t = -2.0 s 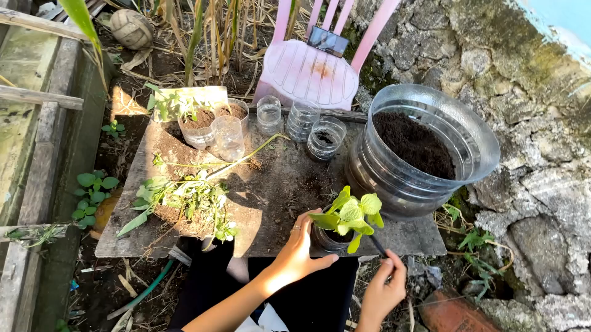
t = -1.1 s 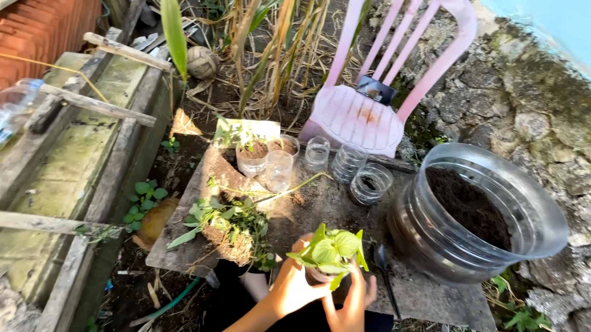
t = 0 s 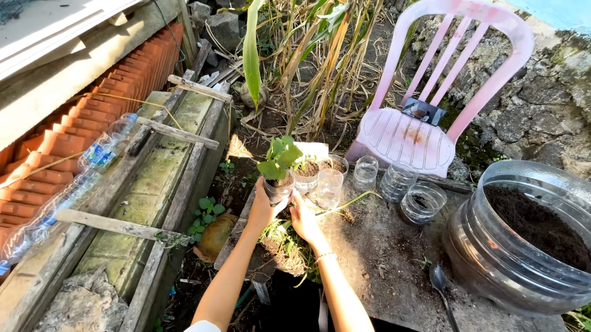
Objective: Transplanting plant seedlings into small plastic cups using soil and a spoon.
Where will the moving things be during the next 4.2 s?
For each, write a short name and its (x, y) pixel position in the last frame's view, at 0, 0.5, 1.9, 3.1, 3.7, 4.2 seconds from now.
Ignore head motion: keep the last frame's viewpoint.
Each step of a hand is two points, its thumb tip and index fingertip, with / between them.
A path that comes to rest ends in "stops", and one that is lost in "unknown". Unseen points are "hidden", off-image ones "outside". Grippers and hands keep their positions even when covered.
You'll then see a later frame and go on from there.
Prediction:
left hand: (290, 198)/(261, 175) (283, 223)/(277, 208) (261, 252)/(260, 250) (301, 258)/(301, 248) (305, 254)/(304, 246) (312, 253)/(313, 244)
right hand: (291, 210)/(293, 190) (327, 236)/(329, 228) (294, 267)/(292, 264) (317, 252)/(315, 248) (310, 260)/(307, 249) (317, 259)/(318, 243)

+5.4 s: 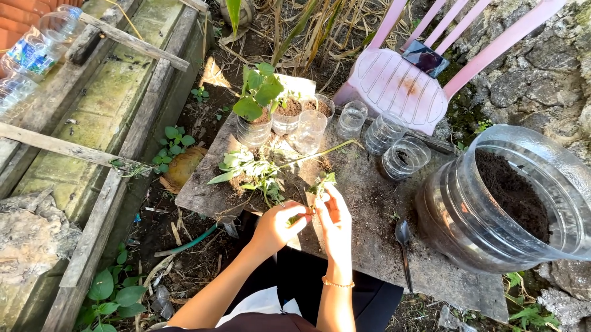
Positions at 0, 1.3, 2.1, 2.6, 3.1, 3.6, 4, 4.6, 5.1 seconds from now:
clear ribbed plastic cup with dark soil: (404, 159) (404, 159) (404, 159) (404, 159) (399, 157) (403, 162) (379, 240) stops
small leafy seedling: (319, 191) (294, 198) (293, 197) hidden hidden hidden hidden hidden hidden
left hand: (308, 220)/(307, 215) (287, 195)/(288, 186) (285, 192)/(284, 185) (294, 196)/(284, 177) (350, 191)/(349, 167) (358, 173)/(355, 164) (345, 223)/(357, 204) (341, 234)/(349, 210) (378, 271)/(389, 249)
right hand: (317, 205)/(324, 185) (301, 204)/(309, 183) (296, 209)/(304, 196) (311, 193)/(329, 174) (375, 165)/(426, 164) (380, 164)/(449, 162) (355, 251)/(415, 234) (428, 279)/(455, 276) (406, 283)/(422, 279)

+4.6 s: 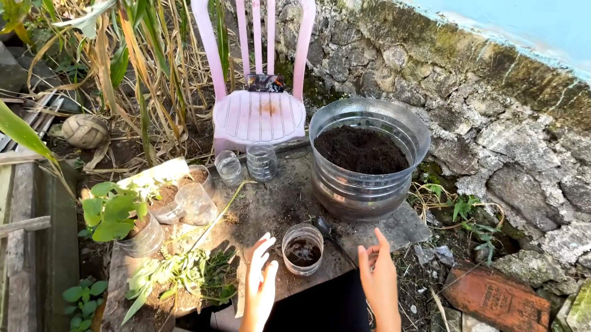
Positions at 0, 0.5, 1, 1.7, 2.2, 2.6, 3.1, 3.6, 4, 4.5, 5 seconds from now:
black spoon: (333, 240) (333, 240) (335, 236) (356, 234) (390, 237) (398, 228) (394, 225) (427, 221) (397, 146) (367, 157) (367, 149)
clear ribbed plastic cup with dark soil: (302, 249) (302, 249) (296, 248) (303, 243) (337, 239) (335, 230) (340, 235) (331, 227) (321, 231) (322, 232) (331, 233)
left hand: (275, 263)/(269, 239) (312, 274)/(305, 251) (310, 268)/(272, 235) (314, 263)/(276, 235) (346, 260)/(310, 227) (342, 250)/(311, 215) (348, 252)/(319, 222) (338, 248)/(309, 212) (331, 252)/(300, 215) (333, 254)/(301, 216) (343, 254)/(311, 214)
right hand: (360, 248)/(379, 230) (353, 261)/(365, 248) (350, 258)/(350, 250) (385, 255)/(384, 247) (434, 261)/(427, 252) (446, 254)/(435, 247) (440, 246)/(430, 243) (477, 261)/(465, 260) (426, 169)/(427, 161) (376, 160)/(375, 158) (376, 154)/(375, 158)

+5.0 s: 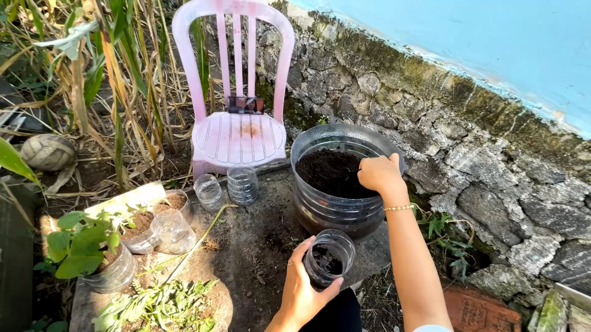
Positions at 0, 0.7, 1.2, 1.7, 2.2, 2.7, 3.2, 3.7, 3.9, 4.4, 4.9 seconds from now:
black spoon: (361, 172) (360, 161) (357, 190) (366, 180) (352, 168) (335, 167) (335, 155) (346, 154) (342, 143) (347, 132) (370, 116)
clear ribbed plastic cup with dark soil: (328, 258) (319, 228) (316, 210) (317, 215) (306, 215) (300, 211) (290, 194) (282, 186) (280, 177) (286, 167) (327, 135)
left hand: (340, 280)/(307, 239) (333, 248)/(294, 212) (331, 232)/(287, 198) (332, 236)/(289, 203) (319, 232)/(280, 203) (311, 226)/(274, 200) (305, 209)/(261, 185) (300, 198)/(254, 176) (298, 191)/(256, 166) (306, 180)/(264, 155) (343, 147)/(308, 120)
right hand: (366, 174)/(365, 178) (377, 162)/(375, 162) (387, 194)/(377, 183) (389, 189)/(382, 179) (359, 158)/(366, 161) (348, 167)/(352, 166) (346, 160)/(347, 156) (352, 153)/(354, 152) (358, 145)/(360, 144) (361, 138)/(360, 140) (385, 123)/(383, 125)

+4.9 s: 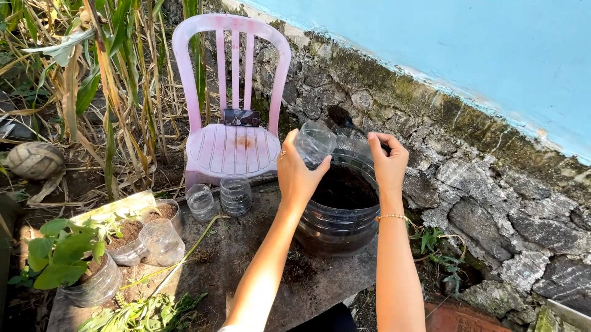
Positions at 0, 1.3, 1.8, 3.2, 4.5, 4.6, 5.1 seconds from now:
black spoon: (356, 128) (347, 150) (348, 154) hidden hidden hidden (360, 146)
clear ribbed plastic cup with dark soil: (313, 145) (327, 162) (328, 160) (331, 163) (331, 167) stops
left hand: (329, 158)/(294, 130) (336, 177)/(309, 148) (337, 175)/(309, 147) (339, 180)/(315, 148) (339, 183)/(315, 152) (339, 185)/(316, 154) (339, 188)/(315, 154)
right hand: (371, 135)/(369, 137) (360, 151)/(364, 153) (364, 146)/(371, 155) (355, 177)/(359, 180) (357, 169)/(356, 166) (357, 165)/(355, 164) (377, 148)/(372, 150)

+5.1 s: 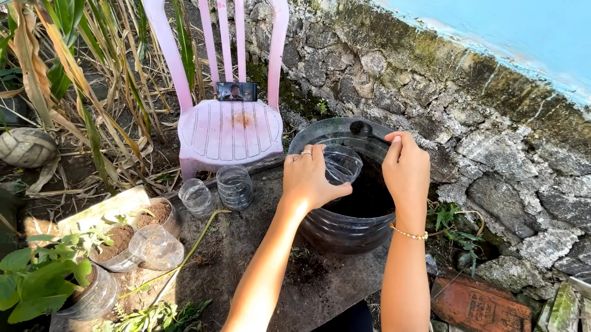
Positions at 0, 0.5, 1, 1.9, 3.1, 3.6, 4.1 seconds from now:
black spoon: (374, 136) (362, 147) (374, 153) (371, 155) (360, 155) (362, 148) (374, 140)
right hand: (396, 138)/(389, 140) (397, 147)/(386, 146) (398, 144)/(395, 149) (382, 148)/(380, 151) (387, 146)/(386, 115) (387, 146)/(381, 124) (401, 140)/(397, 123)

